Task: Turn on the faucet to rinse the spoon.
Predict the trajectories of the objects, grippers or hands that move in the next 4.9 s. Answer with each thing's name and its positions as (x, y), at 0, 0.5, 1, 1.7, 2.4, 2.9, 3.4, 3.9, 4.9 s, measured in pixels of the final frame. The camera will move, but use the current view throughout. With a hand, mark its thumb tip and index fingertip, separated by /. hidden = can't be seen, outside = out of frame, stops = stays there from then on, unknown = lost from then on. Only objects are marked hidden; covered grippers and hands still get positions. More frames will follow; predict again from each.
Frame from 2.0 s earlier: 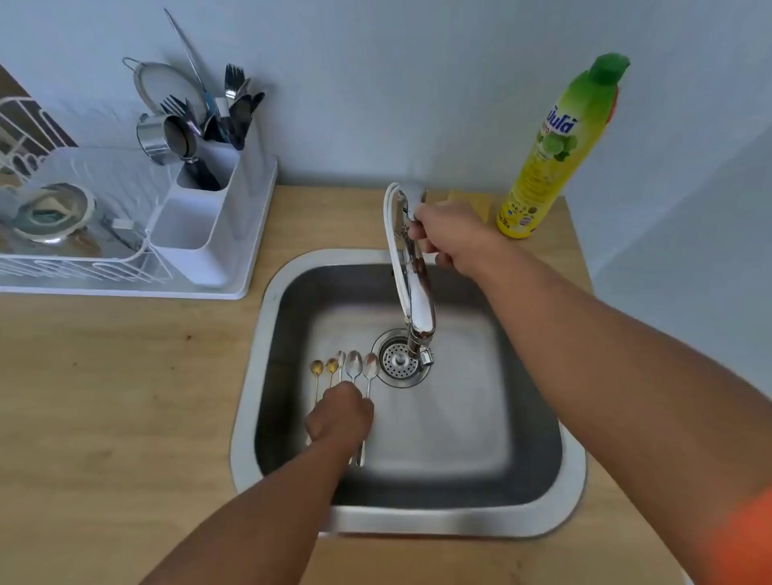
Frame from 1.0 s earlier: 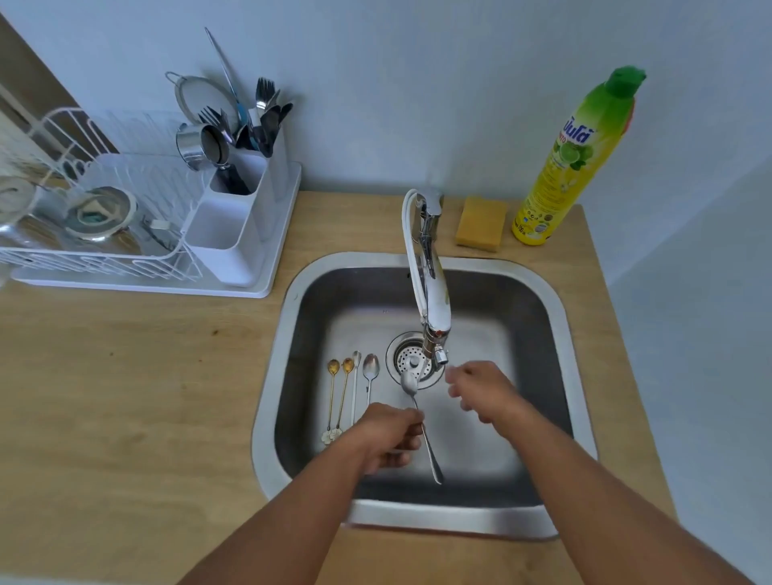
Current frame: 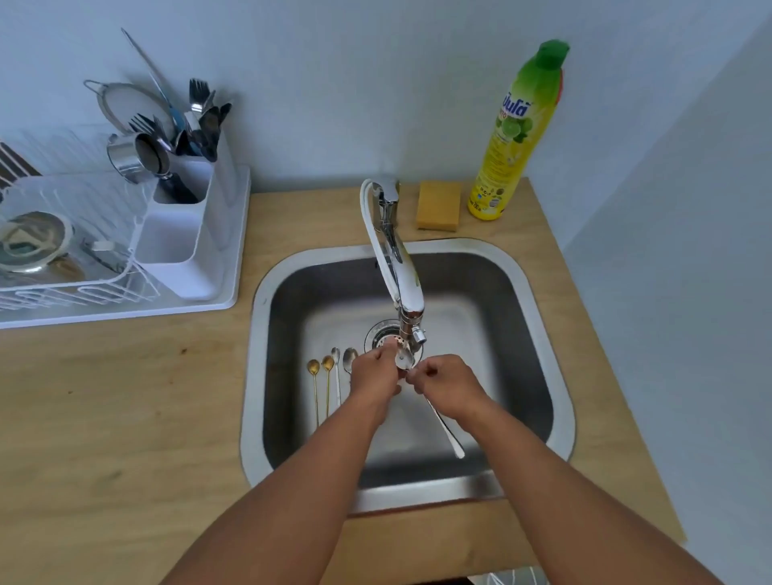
long silver spoon: (432, 406) (437, 403) (451, 382) (440, 387) (438, 395) (434, 395) (443, 393) (453, 389) (423, 397)
left hand: (389, 340)/(405, 350) (394, 352)/(410, 364) (402, 353)/(405, 351) (385, 365)/(403, 369) (390, 340)/(393, 345) (398, 357)/(394, 338) (412, 333)/(418, 345) (397, 358)/(417, 358) (408, 345)/(399, 350)
right hand: (411, 373)/(411, 387) (414, 377)/(412, 389) (420, 367)/(430, 379) (414, 372)/(416, 381) (412, 369)/(418, 383) (413, 369)/(414, 382) (422, 363)/(421, 381) (431, 369)/(430, 383) (412, 373)/(408, 387)

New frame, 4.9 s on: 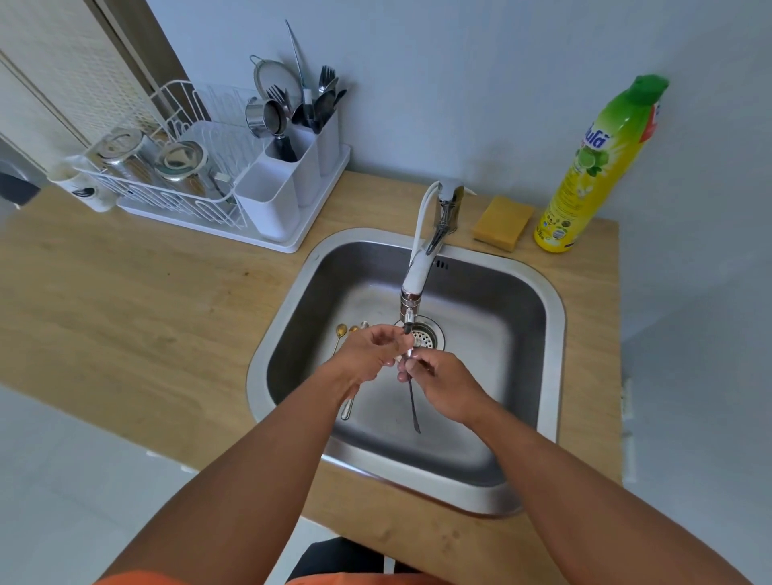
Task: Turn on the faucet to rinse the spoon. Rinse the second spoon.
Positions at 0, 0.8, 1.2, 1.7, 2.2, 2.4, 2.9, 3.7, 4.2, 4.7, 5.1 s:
long silver spoon: (410, 386) (402, 364) (417, 353) (404, 358) (410, 359) (407, 353) (412, 348) (446, 400) stops
long silver spoon: (356, 380) (356, 380) (356, 380) (356, 380) (356, 380) (356, 380) (356, 380) (356, 380) (361, 372) (371, 386) (394, 393)
left hand: (413, 333)/(407, 337) (402, 362)/(411, 368) (404, 371)/(415, 383) (410, 357)/(415, 365) (412, 357)/(411, 364) (416, 339)/(412, 354) (404, 375)/(402, 381) (355, 373)/(354, 385) (360, 368)/(358, 371) (372, 388)/(365, 392) (395, 392)/(393, 400)
right hand: (410, 362)/(400, 371) (410, 337)/(408, 346) (427, 327)/(423, 336) (418, 334)/(411, 341) (416, 338)/(409, 347) (416, 335)/(406, 344) (423, 323)/(410, 331) (454, 377)/(449, 392) (455, 379)/(459, 389) (449, 367)/(457, 384) (414, 366)/(412, 379)

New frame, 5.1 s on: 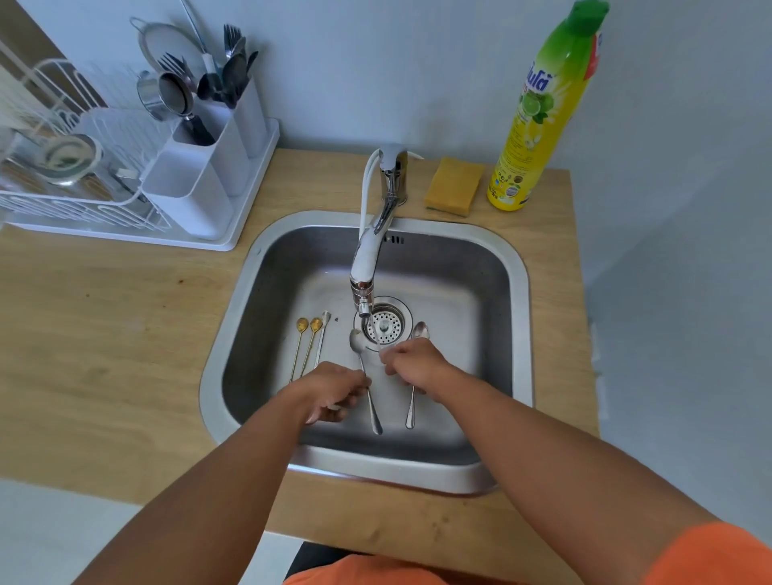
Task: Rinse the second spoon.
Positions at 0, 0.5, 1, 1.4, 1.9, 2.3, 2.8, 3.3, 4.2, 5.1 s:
long silver spoon: (367, 382) (387, 380) (398, 386) (392, 385) (400, 383) (399, 383) (403, 378) (402, 378) (398, 377) (393, 377)
left hand: (367, 382)/(366, 391) (365, 333)/(365, 336) (374, 314)/(377, 329) (383, 322)/(376, 327) (366, 335)/(377, 351) (374, 343)/(366, 324) (375, 358)/(368, 325) (374, 325)/(369, 308) (370, 319)/(374, 322) (378, 329)/(378, 331)

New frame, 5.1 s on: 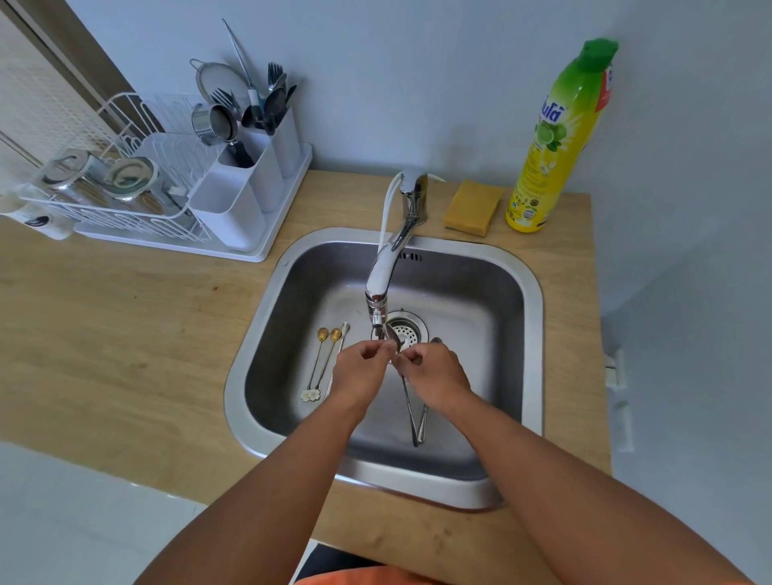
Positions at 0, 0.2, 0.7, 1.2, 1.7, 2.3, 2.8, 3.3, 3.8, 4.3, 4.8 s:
long silver spoon: (404, 388) (401, 387) (400, 389) (405, 383) (398, 384) (399, 380) (383, 359) (388, 347) (395, 335) (387, 357) (404, 345)
left hand: (392, 341)/(393, 343) (393, 340)/(389, 340) (401, 344)/(393, 337) (385, 335)/(398, 332) (405, 323)/(397, 334) (389, 340)/(389, 334) (378, 319)/(385, 333) (385, 350)/(390, 361) (377, 363)/(390, 375) (391, 352)/(396, 365) (393, 361)/(406, 380)
right hand: (393, 352)/(396, 367) (391, 353)/(395, 371) (387, 357)/(391, 372) (395, 353)/(391, 364) (391, 355)/(386, 371) (392, 354)/(387, 365) (389, 338)/(389, 354) (393, 322)/(389, 331) (402, 308)/(398, 316) (393, 323)/(386, 333) (408, 315)/(404, 314)

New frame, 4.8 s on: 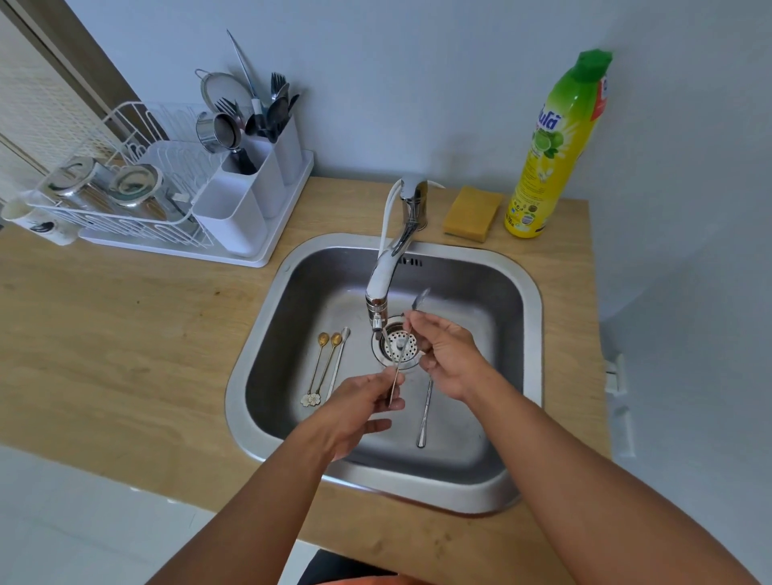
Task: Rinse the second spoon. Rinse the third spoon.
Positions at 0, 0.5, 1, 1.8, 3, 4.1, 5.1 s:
long silver spoon: (404, 349) (416, 366) (446, 402) stops
slim silver spoon with small bowl: (335, 370) (335, 370) (335, 370) (337, 377) (394, 390) (404, 388) (393, 383)
left hand: (393, 365)/(407, 384) (371, 381)/(375, 385) (328, 373)/(329, 379) (341, 383)/(326, 387) (378, 351)/(381, 356) (385, 339)/(394, 339) (382, 340)/(392, 338)
right hand: (408, 319)/(404, 319) (415, 346)/(416, 351) (451, 381)/(446, 387) (449, 376)/(449, 382) (393, 372)/(391, 378) (401, 369)/(403, 381) (393, 366)/(392, 373)

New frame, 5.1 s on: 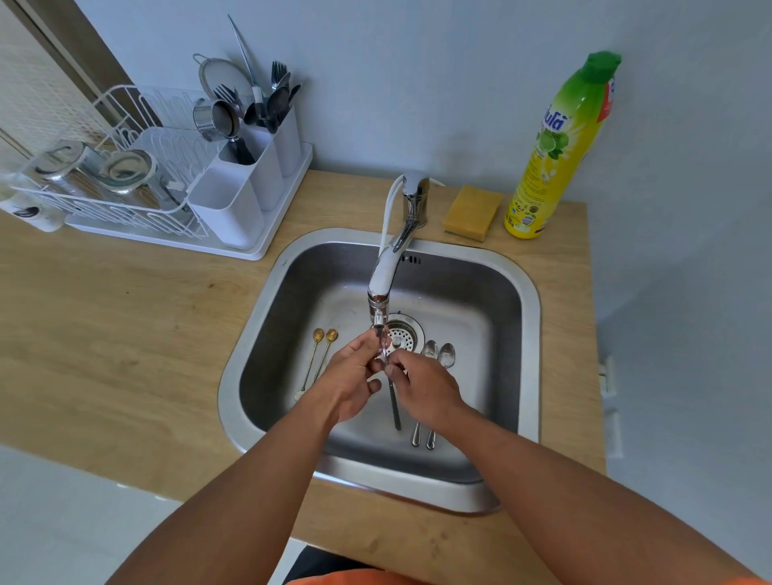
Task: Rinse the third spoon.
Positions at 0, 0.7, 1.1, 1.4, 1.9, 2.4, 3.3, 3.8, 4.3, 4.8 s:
slim silver spoon with small bowl: (391, 381) (405, 385) (395, 392) (396, 390) (397, 389) (388, 383) (367, 392) (388, 375) (390, 365) (389, 368)
left hand: (380, 337)/(389, 335) (394, 329)/(396, 335) (391, 332)/(400, 330) (392, 323)/(402, 333) (388, 323)/(387, 332) (379, 331)/(387, 330) (389, 357)/(379, 360) (391, 368)/(393, 377) (388, 379)/(395, 390) (387, 372)/(400, 385)
right hand: (390, 364)/(389, 371) (400, 366)/(402, 375) (392, 370)/(391, 384) (391, 370)/(390, 381) (394, 369)/(390, 381) (388, 354)/(382, 365) (385, 349)/(379, 355) (392, 337)/(390, 347) (394, 328)/(389, 337) (393, 331)/(389, 339)

